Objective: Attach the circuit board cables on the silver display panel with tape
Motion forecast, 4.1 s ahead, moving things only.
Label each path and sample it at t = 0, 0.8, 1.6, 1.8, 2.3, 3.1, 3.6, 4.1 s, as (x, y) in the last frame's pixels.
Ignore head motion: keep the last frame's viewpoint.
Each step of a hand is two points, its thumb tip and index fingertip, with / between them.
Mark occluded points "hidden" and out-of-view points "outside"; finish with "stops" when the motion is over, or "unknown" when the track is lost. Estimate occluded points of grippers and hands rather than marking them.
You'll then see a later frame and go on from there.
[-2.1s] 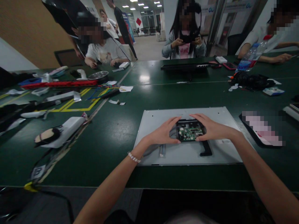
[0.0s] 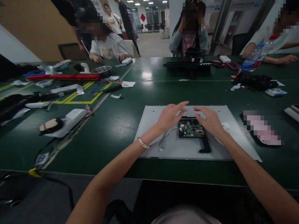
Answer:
short piece of silver tape: (183, 110) (188, 116) (191, 115) stops
long strip of silver tape: (115, 96) (115, 96) (115, 96) (115, 96) (118, 96) hidden hidden (166, 129)
left hand: (183, 112)/(189, 102) (184, 118)/(188, 119) (173, 113)/(175, 106) (142, 95)/(142, 92) (125, 100)/(124, 97) (155, 116)/(163, 110) (167, 132)/(180, 128) (159, 122)/(164, 121)
right hand: (196, 114)/(192, 109) (189, 119)/(186, 117) (194, 118)/(190, 119) (193, 118)/(190, 118) (194, 117)/(189, 117) (194, 117)/(188, 110) (177, 132)/(174, 132) (174, 138)/(173, 141)

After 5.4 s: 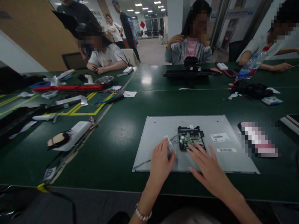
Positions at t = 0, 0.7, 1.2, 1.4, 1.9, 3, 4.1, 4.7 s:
silver display panel: (191, 143) (188, 142) (167, 139) (159, 138) (147, 135) stops
circuit board in black bracket with cables: (191, 139) (191, 139) (166, 138) (156, 138) (144, 135) (139, 123) hidden (138, 119)
long strip of silver tape: (169, 143) (118, 144) (118, 144) (118, 144) (118, 144) (118, 144) (118, 144) hidden
left hand: (172, 152)/(171, 139) (167, 151)/(167, 141) (162, 153)/(161, 143) (160, 153)/(159, 144) (161, 153)/(160, 144) (147, 126)/(143, 120) unknown
right hand: (192, 167)/(186, 152) (226, 154)/(224, 141) (195, 151)/(192, 138) (184, 150)/(180, 138) (169, 144)/(167, 133) stops

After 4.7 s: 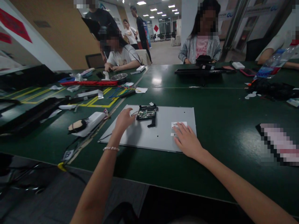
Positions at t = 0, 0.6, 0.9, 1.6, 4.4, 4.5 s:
silver display panel: (154, 127) (154, 127) (154, 127) (154, 127) (185, 133) (191, 134)
circuit board in black bracket with cables: (147, 113) (147, 113) (147, 113) (147, 113) (173, 117) (178, 118)
left hand: (135, 114)/(134, 109) (128, 118)/(131, 115) (130, 105)/(134, 100) (147, 103)/(147, 95) (152, 115)/(147, 116) (157, 115)/(150, 116)
right hand: (174, 138)/(174, 128) (175, 138)/(174, 128) (174, 138)/(173, 128) (174, 138)/(173, 128) (223, 111)/(224, 107) (221, 114)/(223, 109)

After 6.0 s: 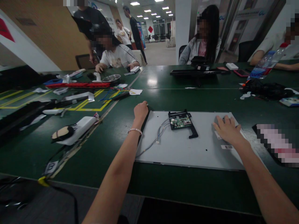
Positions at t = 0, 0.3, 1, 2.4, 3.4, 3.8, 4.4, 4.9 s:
circuit board in black bracket with cables: (180, 121) (180, 121) (182, 121) (189, 129) (191, 127) stops
short piece of silver tape: (146, 105) (146, 105) (146, 105) (146, 105) hidden hidden hidden (171, 101)
left hand: (145, 105)/(147, 105) (146, 106)/(148, 106) (155, 104)/(155, 98) (176, 143)/(178, 122) (151, 108)/(151, 105) (148, 106)/(149, 106) (147, 105)/(148, 107) (169, 102)/(170, 102)
right hand: (214, 123)/(217, 117) (196, 132)/(190, 123) (197, 141)/(193, 138) (198, 138)/(195, 116) stops

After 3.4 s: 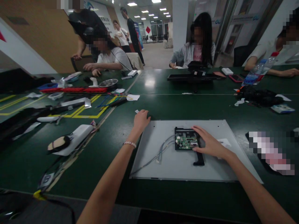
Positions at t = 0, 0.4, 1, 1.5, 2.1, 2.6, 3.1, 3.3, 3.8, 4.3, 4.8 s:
short piece of silver tape: hidden hidden hidden (169, 110) (193, 127) (193, 127) (192, 126) (190, 129) stops
long strip of silver tape: (137, 111) (137, 111) (137, 111) (137, 111) (137, 111) (137, 111) (137, 111) (137, 111) (144, 113) hidden hidden
left hand: (149, 116)/(149, 113) (146, 114)/(147, 113) (145, 112)/(146, 114) (166, 111)/(168, 111) (189, 130)/(187, 132) (190, 130)/(191, 130) (189, 130)/(190, 130) (186, 125)/(189, 125) (146, 115)/(144, 112) (151, 112)/(154, 111) (172, 145)/(175, 142)
right hand: (195, 149)/(192, 128) (195, 149)/(192, 128) (194, 148)/(192, 128) (195, 148)/(193, 127) (195, 148)/(194, 126) (195, 148)/(194, 126) (196, 149)/(194, 126) (195, 149)/(194, 126) (197, 142)/(195, 125) (198, 136)/(197, 122) (176, 150)/(168, 136)

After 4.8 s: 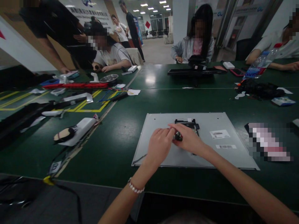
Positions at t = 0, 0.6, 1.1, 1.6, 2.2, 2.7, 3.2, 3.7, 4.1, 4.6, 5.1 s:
silver display panel: (191, 139) (191, 139) (191, 139) (191, 139) (191, 139) (191, 139) (191, 139) (185, 138) (172, 136) (154, 133) (144, 131)
circuit board in black bracket with cables: (187, 128) (187, 128) (187, 128) (187, 128) (187, 128) (187, 128) (187, 128) (181, 131) (168, 130) (150, 127) (141, 125)
long strip of silver tape: hidden (167, 133) (163, 135) (162, 134) (162, 134) (163, 134) (161, 137) stops
left hand: (171, 135)/(174, 132) (163, 147)/(166, 138) (160, 146)/(163, 139) (162, 147)/(168, 139) (164, 145)/(167, 137) (167, 143)/(168, 136) (162, 142)/(165, 136) (161, 143)/(165, 138) (159, 143)/(163, 138) (161, 144)/(165, 140) (162, 144)/(166, 141)
right hand: (175, 139)/(167, 126) (177, 133)/(172, 132) (171, 143)/(166, 143) (169, 146)/(166, 145) (165, 174)/(165, 150) (206, 150)/(201, 135) (226, 147)/(224, 135) (214, 148)/(210, 135) (197, 146)/(194, 133) (176, 141)/(175, 129) (164, 140)/(165, 128)

